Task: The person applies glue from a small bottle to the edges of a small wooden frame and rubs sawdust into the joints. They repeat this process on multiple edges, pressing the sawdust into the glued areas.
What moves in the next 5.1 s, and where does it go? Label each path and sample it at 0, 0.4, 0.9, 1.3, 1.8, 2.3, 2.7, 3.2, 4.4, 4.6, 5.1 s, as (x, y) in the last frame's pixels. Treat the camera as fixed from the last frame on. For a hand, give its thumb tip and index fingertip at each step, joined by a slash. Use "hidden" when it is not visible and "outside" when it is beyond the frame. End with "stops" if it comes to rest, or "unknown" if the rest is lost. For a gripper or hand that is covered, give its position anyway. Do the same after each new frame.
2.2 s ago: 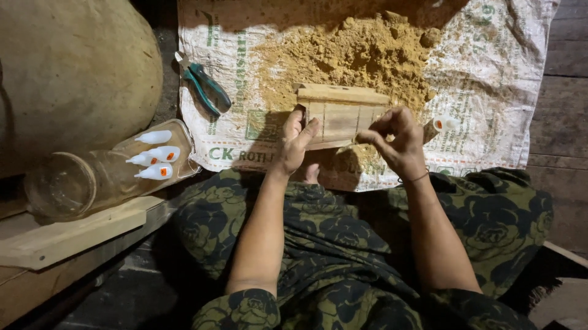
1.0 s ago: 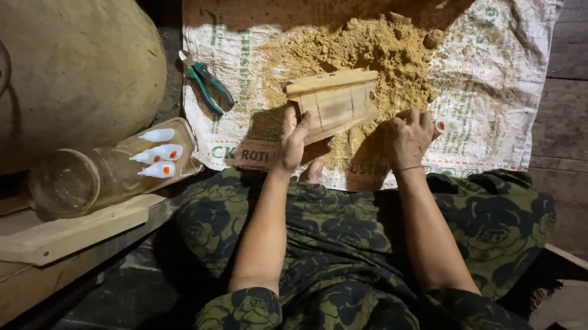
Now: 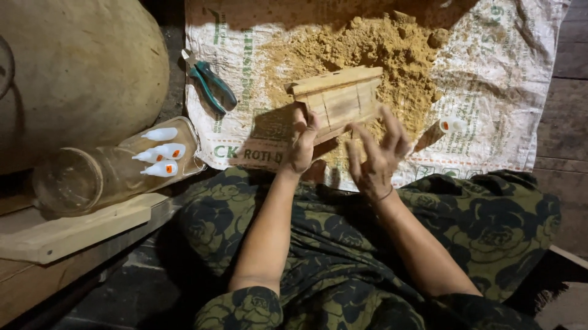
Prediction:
small wooden frame: (338, 104) (338, 103) (338, 104) (344, 105) (345, 102) (332, 99) (338, 100) (346, 97) (344, 103) (342, 104) (349, 115)
left hand: (313, 121)/(304, 101) (309, 118)/(301, 100) (307, 116)/(303, 99) (317, 122)/(314, 107) (309, 109)/(311, 90) (293, 112)/(294, 94) (296, 115)/(301, 95) (305, 115)/(309, 94) (298, 114)/(309, 98) (290, 115)/(300, 100) (300, 124)/(302, 103)
right hand: (343, 138)/(346, 124) (374, 122)/(377, 119) (382, 121)/(387, 126) (345, 129)/(348, 128) (343, 147)/(331, 140) (391, 124)/(400, 117) (381, 125)/(388, 129) (323, 153)/(327, 127) (337, 146)/(339, 132) (391, 120)/(389, 117) (397, 123)/(411, 102)

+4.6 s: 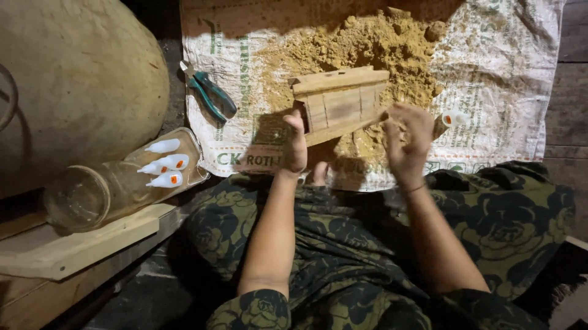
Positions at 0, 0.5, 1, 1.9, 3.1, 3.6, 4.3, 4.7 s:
small wooden frame: (341, 105) (349, 115) (344, 106) (333, 107) (345, 120) (346, 121) (341, 117) (348, 121)
left hand: (289, 119)/(299, 103) (300, 127)/(301, 106) (290, 116)/(304, 95) (276, 116)/(288, 96) (295, 123)/(306, 105) (293, 125)/(302, 106) (287, 123)/(299, 105) (296, 120)/(303, 99)
right hand: (390, 119)/(388, 115) (396, 120)/(410, 98) (329, 153)/(335, 125) (395, 128)/(400, 128) (379, 139)/(388, 125) (376, 143)/(392, 121) (392, 132)/(394, 128) (368, 146)/(380, 136)

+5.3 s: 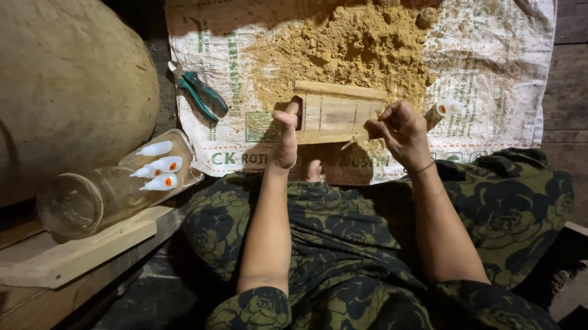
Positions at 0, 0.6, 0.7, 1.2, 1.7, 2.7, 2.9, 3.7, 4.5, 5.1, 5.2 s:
small wooden frame: (338, 113) (336, 112) (337, 114) (338, 113) (330, 104) (343, 101) (347, 102) (347, 106) (345, 109) (334, 104) (334, 104)
left hand: (282, 115)/(293, 94) (277, 113)/(295, 95) (275, 114)/(294, 95) (288, 114)/(297, 96) (269, 113)/(287, 94) (313, 126)/(298, 98) (293, 118)/(304, 104) (285, 116)/(304, 101) (279, 113)/(312, 87) (272, 114)/(297, 89) (270, 116)/(295, 89)
right hand: (367, 126)/(379, 118) (369, 122)/(378, 112) (366, 125)/(378, 110) (367, 121)/(382, 108) (328, 148)/(327, 131) (385, 115)/(385, 118) (324, 141)/(323, 140) (320, 135)/(326, 128) (331, 121)/(333, 119) (390, 111)/(394, 105) (384, 113)/(391, 103)

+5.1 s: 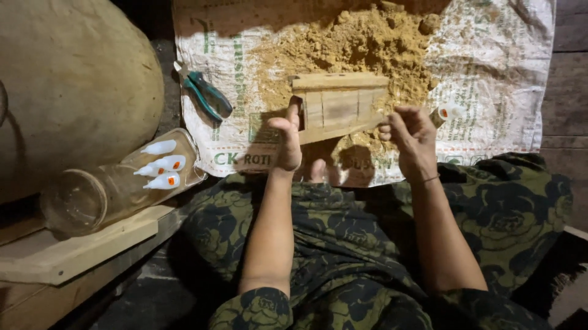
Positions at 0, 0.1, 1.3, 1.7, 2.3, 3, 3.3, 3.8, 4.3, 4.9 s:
left hand: (278, 115)/(302, 91) (276, 117)/(301, 92) (268, 126)/(292, 105) (272, 125)/(293, 103) (270, 127)/(297, 105) (280, 119)/(299, 100) (307, 133)/(286, 101) (273, 117)/(286, 98) (276, 122)/(294, 100) (303, 120)/(303, 92)
right hand: (394, 114)/(398, 108) (388, 116)/(395, 107) (375, 136)/(378, 125) (383, 130)/(388, 116) (379, 132)/(386, 117) (389, 127)/(392, 128) (356, 129)/(355, 133) (355, 139)/(343, 136) (357, 137)/(340, 128) (378, 131)/(366, 127)

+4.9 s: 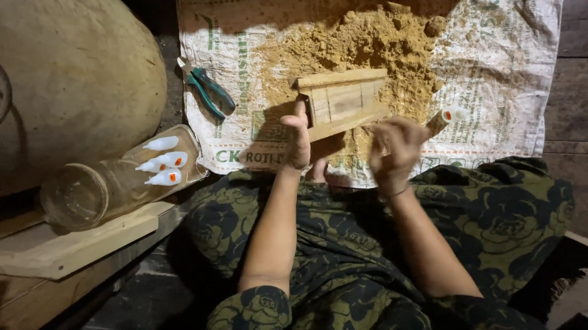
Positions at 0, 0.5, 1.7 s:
small wooden frame: (344, 103) (343, 102) (357, 111)
left hand: (306, 118)/(307, 90) (329, 130)/(299, 96) (300, 112)/(321, 94)
right hand: (381, 131)/(370, 127) (395, 134)/(394, 133) (336, 130)/(345, 123)

